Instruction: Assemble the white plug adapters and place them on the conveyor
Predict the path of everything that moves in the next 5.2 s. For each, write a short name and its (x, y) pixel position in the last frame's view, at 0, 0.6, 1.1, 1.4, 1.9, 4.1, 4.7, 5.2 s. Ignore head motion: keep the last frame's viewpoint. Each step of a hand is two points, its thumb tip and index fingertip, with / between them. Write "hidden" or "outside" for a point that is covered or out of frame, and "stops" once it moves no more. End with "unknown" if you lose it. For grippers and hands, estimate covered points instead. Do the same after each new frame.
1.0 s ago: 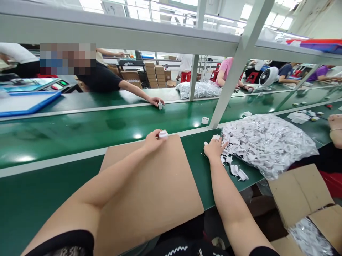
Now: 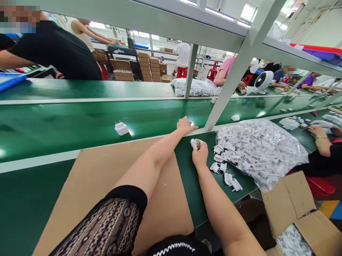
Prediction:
white adapter body: (191, 123) (157, 175) (140, 185) (135, 183) (136, 186) hidden (148, 127) (132, 140)
white two-pin plug cap: (194, 144) (187, 145) (163, 163) (159, 169) (159, 168) hidden hidden hidden
left hand: (195, 126)/(189, 119) (163, 170)/(168, 151) (160, 177)/(159, 167) (159, 175)/(159, 169) (159, 176)/(159, 171) unknown
right hand: (196, 144)/(196, 140) (186, 146)/(188, 142) (163, 164)/(163, 159) (165, 170)/(158, 167) (168, 168)/(157, 168) (163, 163)/(164, 157) (165, 165)/(165, 161) (169, 162)/(167, 159)

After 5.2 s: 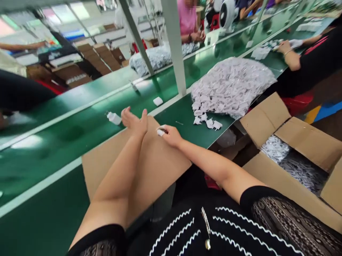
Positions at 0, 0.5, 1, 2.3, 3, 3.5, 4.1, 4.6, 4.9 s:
white adapter body: (158, 101) (158, 101) (158, 101) (150, 146) (143, 149) (133, 154) (125, 153) (107, 130) (104, 108)
white two-pin plug cap: hidden hidden (197, 122) (162, 137) (164, 137) (155, 141) (159, 139) hidden hidden
left hand: (144, 112)/(128, 108) (154, 122)/(149, 118) (153, 123)/(149, 118) (163, 146)/(162, 140) (164, 149)/(155, 135) (161, 145)/(161, 144) (160, 145)/(161, 142) (146, 129)/(145, 127) (123, 116)/(120, 116)
right hand: (157, 131)/(155, 130) (202, 129)/(212, 118) (196, 124)/(197, 119) (161, 138)/(160, 134) (161, 138)/(163, 135) (157, 139)/(151, 139) (161, 138)/(156, 139) (187, 127)/(184, 124) (184, 127)/(178, 124)

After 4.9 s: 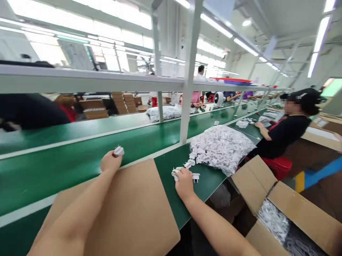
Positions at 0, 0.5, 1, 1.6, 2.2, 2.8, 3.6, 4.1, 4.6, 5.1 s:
white adapter body: (119, 151) (117, 163) stops
white two-pin plug cap: (175, 174) (169, 177) (139, 181) (144, 178) (145, 178) stops
left hand: (123, 156)/(120, 154) (143, 175)/(136, 164) (136, 177)/(136, 179) (142, 181)/(138, 176) (141, 182)/(141, 182) (143, 182)/(142, 184) (144, 184)/(144, 186) stops
right hand: (178, 177)/(173, 172) (169, 181)/(168, 177) (136, 184)/(135, 181) (139, 178)/(144, 171) (138, 180)/(145, 172) (140, 177)/(145, 172) (145, 176)/(146, 173) stops

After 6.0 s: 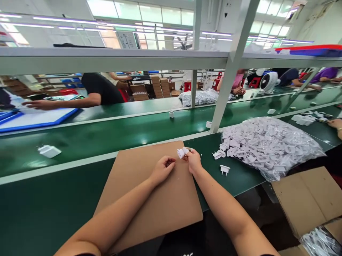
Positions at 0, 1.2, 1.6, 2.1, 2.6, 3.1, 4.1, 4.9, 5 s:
white adapter body: (208, 124) (208, 124) (204, 134) (196, 154) (183, 182) (148, 170) (138, 173) (131, 174) (130, 173)
white two-pin plug cap: (182, 152) (173, 162) (174, 161) (174, 159) (179, 156) (171, 161) (163, 165) stops
left hand: (175, 163)/(175, 162) (194, 130)/(188, 123) (197, 129)/(193, 130) unknown
right hand: (183, 147)/(184, 149) (170, 164)/(173, 160) (170, 165)/(173, 160) (172, 162)/(174, 156) (177, 158)/(177, 154) (169, 160)/(169, 155) (166, 164)/(160, 161) stops

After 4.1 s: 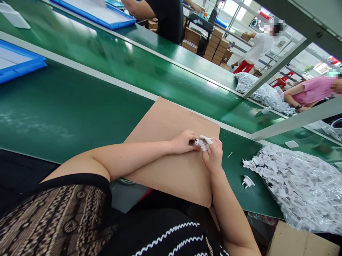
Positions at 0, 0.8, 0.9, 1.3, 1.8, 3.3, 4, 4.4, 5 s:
white adapter body: (197, 143) (195, 142) (196, 142) (202, 144) (253, 170) hidden hidden hidden hidden
white two-pin plug cap: hidden hidden hidden hidden hidden (225, 148) (216, 149) (216, 148) (214, 147)
left hand: (200, 149)/(198, 146) (201, 149)/(197, 146) (201, 149)/(197, 146) (201, 149)/(198, 146) (202, 151)/(203, 144) (207, 150)/(209, 139) (212, 152)/(207, 152) stops
right hand: (204, 143)/(200, 136) (202, 142)/(198, 137) (202, 142)/(198, 137) (203, 144)/(199, 140) (226, 146)/(240, 141) (223, 151)/(221, 143) (214, 146)/(214, 142) (214, 146)/(214, 143) (214, 144)/(213, 144)

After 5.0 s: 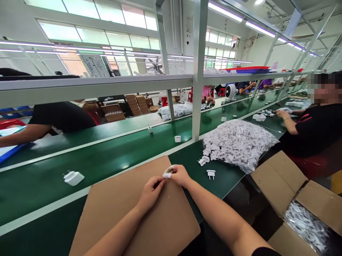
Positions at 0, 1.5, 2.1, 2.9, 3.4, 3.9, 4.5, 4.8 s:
white adapter body: (178, 139) (178, 139) (173, 143) (138, 198) (136, 198) (136, 197) (134, 199) (130, 204)
white two-pin plug cap: (167, 175) (179, 159) (178, 162) (166, 169) (159, 181) (155, 189) (158, 186) (159, 186)
left hand: (165, 180)/(166, 181) (161, 150)/(150, 143) (161, 149)/(158, 148) (166, 193)/(162, 182) (163, 195)/(159, 185) (163, 192)/(158, 189) (162, 193)/(157, 190) (164, 193)/(160, 190)
right hand: (162, 174)/(166, 172) (179, 159)/(176, 157) (174, 158)/(176, 158) (165, 170)/(165, 163) (158, 182)/(157, 170) (158, 186)/(150, 187) (162, 187)/(153, 189) (160, 189)/(154, 181)

